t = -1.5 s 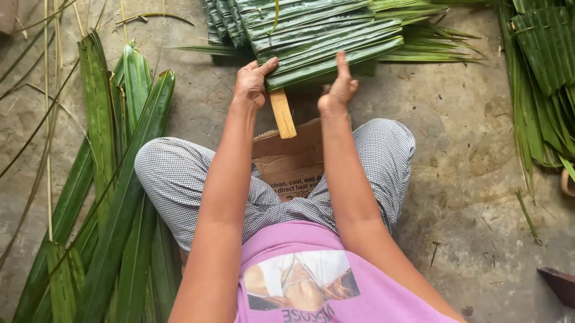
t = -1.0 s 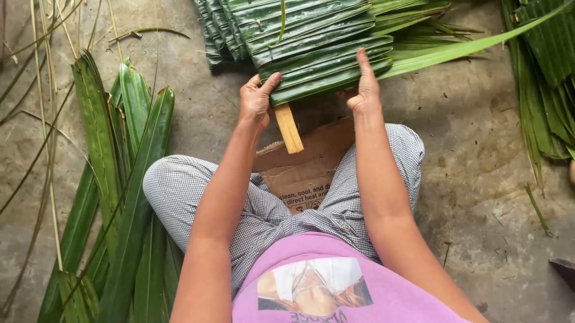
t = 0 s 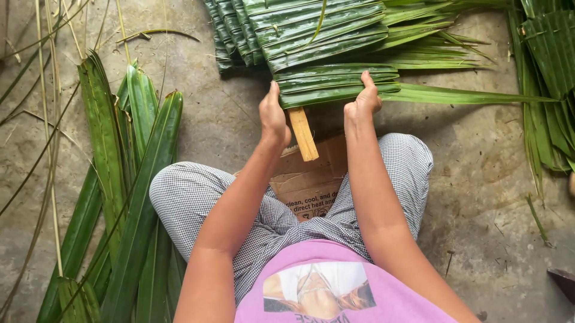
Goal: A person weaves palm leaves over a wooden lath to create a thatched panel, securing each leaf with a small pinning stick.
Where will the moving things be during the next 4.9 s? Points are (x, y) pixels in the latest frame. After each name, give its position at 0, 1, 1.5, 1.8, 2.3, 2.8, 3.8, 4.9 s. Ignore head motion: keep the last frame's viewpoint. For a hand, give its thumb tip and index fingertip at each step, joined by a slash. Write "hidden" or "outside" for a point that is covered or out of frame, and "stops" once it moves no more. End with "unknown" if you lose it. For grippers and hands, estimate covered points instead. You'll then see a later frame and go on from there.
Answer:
thatched palm leaf panel on wooden lath: (321, 45) (324, 47) (321, 44) (320, 46) (319, 41) (330, 38) (334, 42) (339, 41)
folded palm leaves: (337, 85) (337, 75) (334, 72) (334, 74) (332, 70) (339, 69) (342, 70) (347, 66)
thin green pinning stick: (321, 20) (321, 20) (321, 20) (321, 20) (321, 20) (294, 25) (290, 50) (297, 43)
left hand: (270, 84)/(281, 86) (276, 65)/(264, 88) (280, 65)/(265, 87) (279, 67)/(266, 89) (257, 62)/(251, 46) (256, 8)/outside (277, 50)/(279, 54) (275, 65)/(280, 60)
right hand: (365, 76)/(370, 89) (363, 49)/(368, 66) (357, 46)/(367, 63) (339, 56)/(344, 78) (297, 66)/(295, 68) (301, 64)/(300, 67) (300, 65)/(300, 65) (309, 55)/(308, 54)

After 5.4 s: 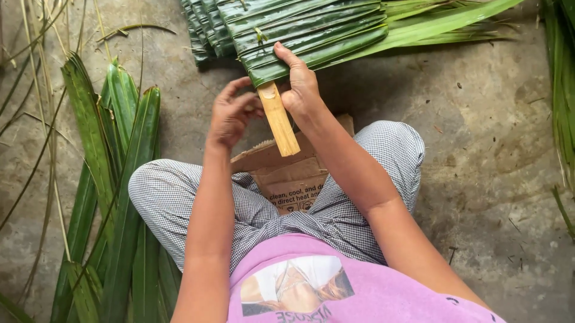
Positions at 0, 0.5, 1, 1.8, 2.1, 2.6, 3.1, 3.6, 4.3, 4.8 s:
thatched palm leaf panel on wooden lath: (307, 29) (305, 30) (304, 30) (298, 31) (296, 34) (297, 35) (291, 35) (288, 41) (271, 43) (271, 62)
folded palm leaves: (319, 54) (318, 57) (317, 56) (313, 56) (311, 59) (313, 59) (305, 65) (303, 71) (297, 78) (300, 77)
thin green pinning stick: (260, 35) (262, 41) (262, 39) (258, 43) (256, 47) (251, 59) (246, 76) (251, 123) (193, 168) (193, 168)
left hand: (250, 94)/(253, 84) (262, 83)/(264, 83) (271, 81)/(266, 77) (268, 81)/(267, 78) (247, 82)/(251, 77) (261, 54)/(266, 55) (257, 90)/(269, 92) (278, 122)/(287, 124) (299, 164)/(287, 143) (113, 215)/(110, 208)
right hand: (275, 47)/(278, 45) (275, 50)/(278, 49) (275, 50)/(279, 51) (272, 54)/(276, 54) (270, 57)/(274, 59) (269, 58)/(273, 60) (268, 57)/(249, 91) (267, 58)/(243, 87) (276, 70)/(247, 110) (332, 93)/(322, 95)

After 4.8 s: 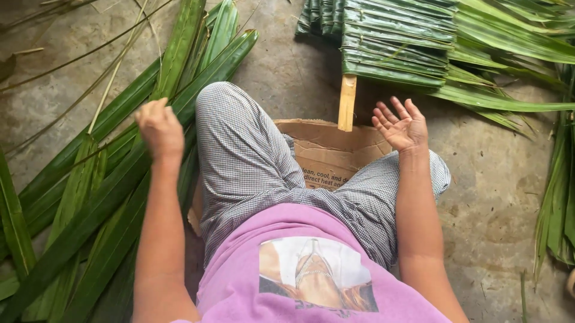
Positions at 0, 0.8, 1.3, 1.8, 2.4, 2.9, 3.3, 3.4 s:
long dark green palm leaf: (112, 184) (112, 184) (112, 184) (134, 140) (156, 95) (165, 107) (173, 105) (176, 105)
left hand: (169, 108)/(170, 101) (86, 82)/(91, 78) unknown

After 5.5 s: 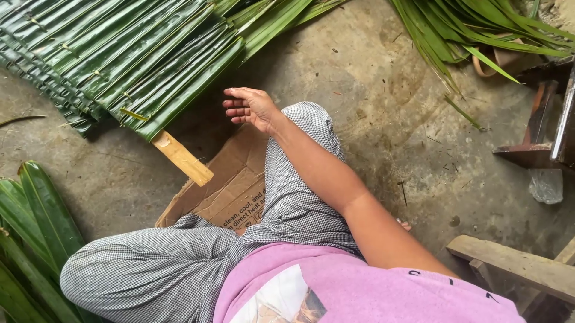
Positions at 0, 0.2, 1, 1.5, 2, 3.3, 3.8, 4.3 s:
long dark green palm leaf: hidden hidden (41, 262) (80, 234) (85, 249) (34, 157) (17, 161) (22, 162)
glossy green palm leaf: hidden hidden hidden hidden hidden outside (16, 308) (24, 309)
right hand: (230, 89)/(226, 90) (231, 89)/(226, 90) (202, 155)/(175, 154) (182, 135)/(153, 127) (209, 219)/(168, 192) (201, 104)/(187, 94) stops

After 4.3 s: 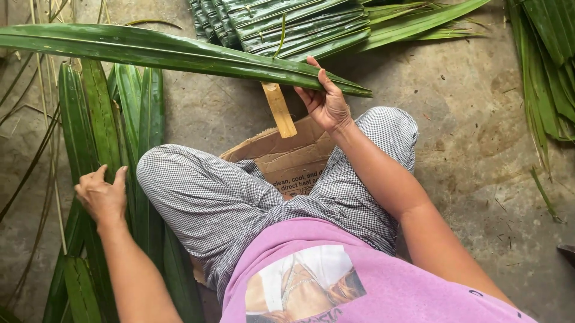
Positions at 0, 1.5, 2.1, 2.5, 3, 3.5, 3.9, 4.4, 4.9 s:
long dark green palm leaf: (166, 51) (189, 86) (173, 126) (176, 119) (179, 119) (178, 125) (183, 127) (175, 135) (184, 141)
long green palm leaf: hidden (108, 80) (182, 90) (178, 101) (180, 103) (180, 108) (181, 111) (172, 121) (182, 128)
left hand: (121, 168)/(102, 166) (111, 103)/(104, 83) (251, 65)/(255, 54) (258, 70)/(263, 61) (254, 71)/(260, 61) (258, 75)/(261, 65) (281, 116)/(259, 81) (275, 119)/(256, 88) (275, 118)/(260, 90)
right hand: (320, 69)/(309, 58) (319, 71)/(308, 57) (304, 84)/(298, 77) (307, 78)/(300, 76) (314, 71)/(304, 74) (314, 71)/(307, 77) (322, 75)/(319, 80) (321, 79)/(319, 84) (318, 75)/(312, 86)

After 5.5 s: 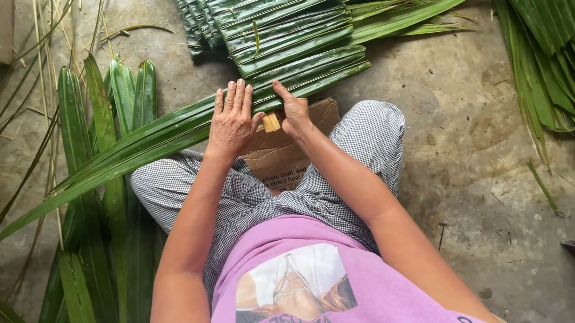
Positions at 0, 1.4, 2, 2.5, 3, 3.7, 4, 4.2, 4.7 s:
long dark green palm leaf: (175, 138) (211, 107) (310, 86) (314, 91) stops
long green palm leaf: (172, 126) (211, 97) (307, 71) (310, 77) stops
left hand: (266, 113)/(250, 86) (264, 86)/(262, 92) (266, 83)/(263, 86) (268, 85)/(266, 87) (266, 83)/(264, 86) (261, 79)/(259, 83) (259, 78)/(261, 81) (247, 82)/(258, 78) (244, 84)/(244, 81)
right hand: (273, 83)/(280, 90) (270, 82)/(274, 91) (290, 82)/(302, 95) (329, 66)/(328, 86) (321, 70)/(326, 84) (320, 76)/(327, 88) stops

